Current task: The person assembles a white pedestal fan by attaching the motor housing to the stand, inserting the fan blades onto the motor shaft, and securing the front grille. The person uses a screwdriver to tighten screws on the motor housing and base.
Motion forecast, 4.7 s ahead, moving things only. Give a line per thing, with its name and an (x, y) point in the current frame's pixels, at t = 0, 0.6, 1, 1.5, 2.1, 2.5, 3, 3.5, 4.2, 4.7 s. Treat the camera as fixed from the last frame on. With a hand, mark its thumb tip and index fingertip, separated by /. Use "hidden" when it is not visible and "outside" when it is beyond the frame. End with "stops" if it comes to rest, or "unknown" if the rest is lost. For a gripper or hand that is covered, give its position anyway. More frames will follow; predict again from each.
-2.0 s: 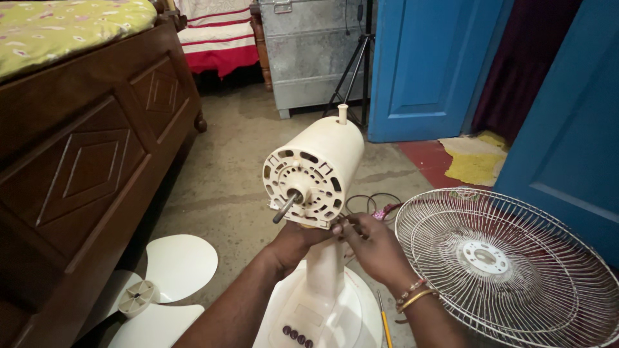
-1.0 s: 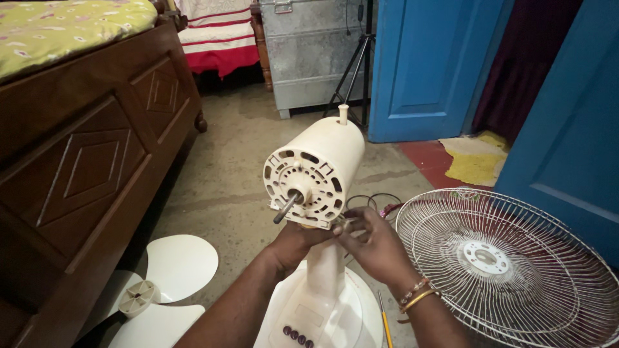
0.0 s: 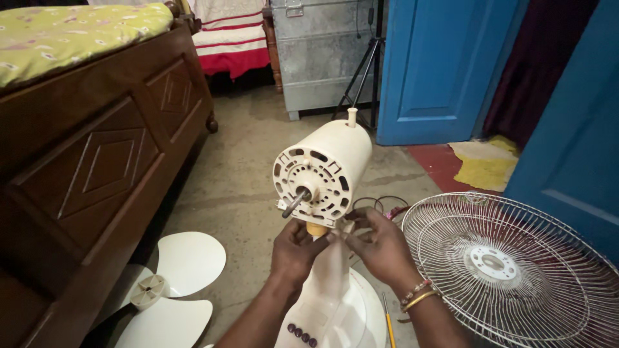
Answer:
small white knob bolt: (347, 226) (350, 230) (351, 227) (351, 229) (353, 228) (354, 230) (358, 234) (352, 251) (239, 326) (217, 334)
left hand: (330, 235)/(321, 216) (306, 221)/(312, 215) (307, 220)/(314, 214) (309, 223)/(314, 216) (309, 223)/(315, 215) (309, 222)/(315, 214) (308, 221)/(315, 215) (307, 224)/(312, 219) (237, 321)/(236, 312) (218, 329)/(218, 327)
right hand: (345, 236)/(348, 219) (347, 242)/(346, 226) (346, 232)/(353, 219) (349, 242)/(345, 225) (345, 233)/(349, 223) (347, 242)/(349, 225) (365, 225)/(360, 234) (356, 251)/(357, 246) (335, 334)/(342, 319) (411, 347)/(422, 337)

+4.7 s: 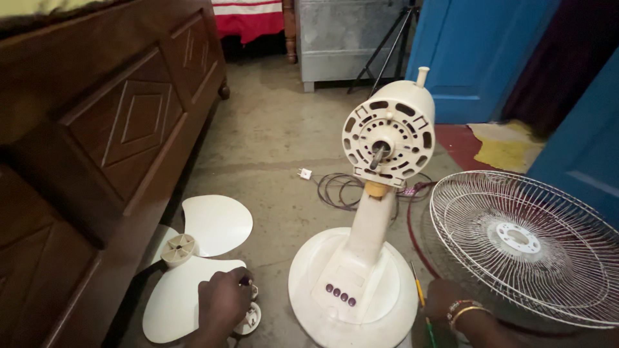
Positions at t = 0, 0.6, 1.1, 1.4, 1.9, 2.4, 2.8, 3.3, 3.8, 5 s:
yellow screwdriver with green handle: (423, 304) (431, 291) (344, 258) (325, 222) (298, 174) (308, 170) (318, 195) (321, 192) (302, 202) (317, 188)
left hand: (250, 286)/(249, 284) (271, 277)/(261, 257) (340, 227)/(345, 229) (320, 197)/(324, 193) (332, 185)/(347, 176) (347, 184)/(349, 179) (353, 189)/(359, 184) (343, 191)/(349, 183) (339, 192)/(344, 182) (351, 187)/(359, 179)
right hand: (425, 311)/(436, 303) (442, 320)/(437, 308) (343, 272)/(340, 266) (368, 218)/(381, 221) (381, 206)/(387, 189) (381, 205)/(387, 185) (380, 205)/(386, 181) (379, 202)/(384, 180) (379, 204)/(388, 188) (380, 205)/(387, 186)

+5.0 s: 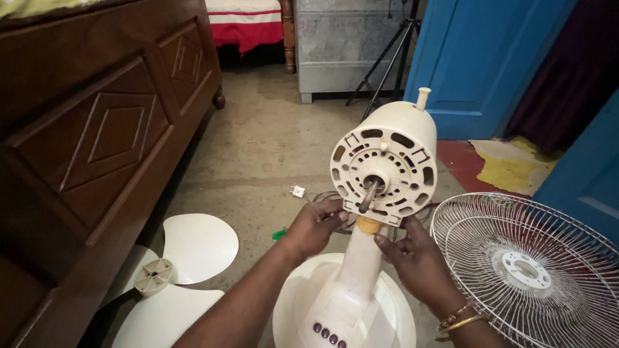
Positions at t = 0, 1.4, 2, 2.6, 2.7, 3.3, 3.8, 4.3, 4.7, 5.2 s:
yellow screwdriver with green handle: (305, 225) (304, 229) (304, 291) outside outside outside outside outside (334, 337) (416, 308)
small metal nut: hidden hidden (316, 238) (296, 305) (285, 309) (248, 336) outside hidden hidden hidden
left hand: (346, 216)/(356, 207) (355, 214)/(360, 203) (320, 242)/(320, 228) (300, 304)/(300, 295) (290, 306)/(290, 297) outside outside/(229, 340) (237, 334)/(237, 334) (243, 344)/(238, 334) (326, 306)/(312, 281)
right hand: (378, 240)/(387, 216) (380, 240)/(390, 214) (352, 273)/(367, 269) outside outside outside outside outside outside/(337, 347) (433, 322)/(429, 320)

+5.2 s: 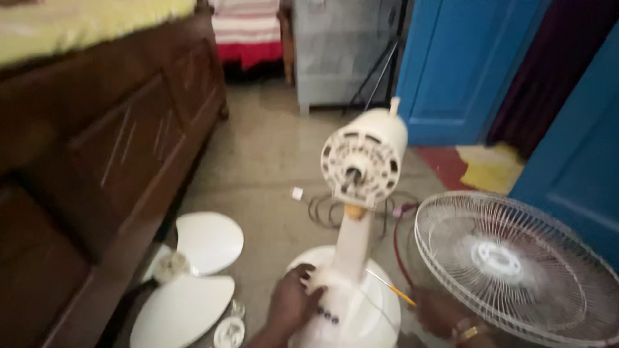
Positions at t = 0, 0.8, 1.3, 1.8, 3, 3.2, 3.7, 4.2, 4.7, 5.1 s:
white fan body with motor and base: (354, 235) (360, 239) (354, 234) (342, 212) (332, 215) (332, 216) (331, 221) (333, 226) (326, 231) (331, 232)
yellow screwdriver with green handle: (406, 299) (427, 315) (412, 307) hidden hidden hidden (430, 325) stops
left hand: (324, 290)/(312, 269) (371, 251)/(347, 228) (374, 244)/(343, 229) (364, 215)/(334, 204) (321, 204)/(330, 217) (318, 205)/(329, 220) (316, 209)/(332, 223) (318, 210)/(321, 232) (352, 200)/(330, 221) (350, 202)/(329, 222)
right hand: (421, 310)/(418, 309) (434, 325)/(435, 321) (415, 314)/(416, 316) (406, 284)/(393, 285) (376, 230)/(375, 229) (375, 233)/(375, 232) (377, 241)/(371, 235) (368, 255)/(367, 249) (340, 259)/(356, 254) (344, 253)/(356, 254)

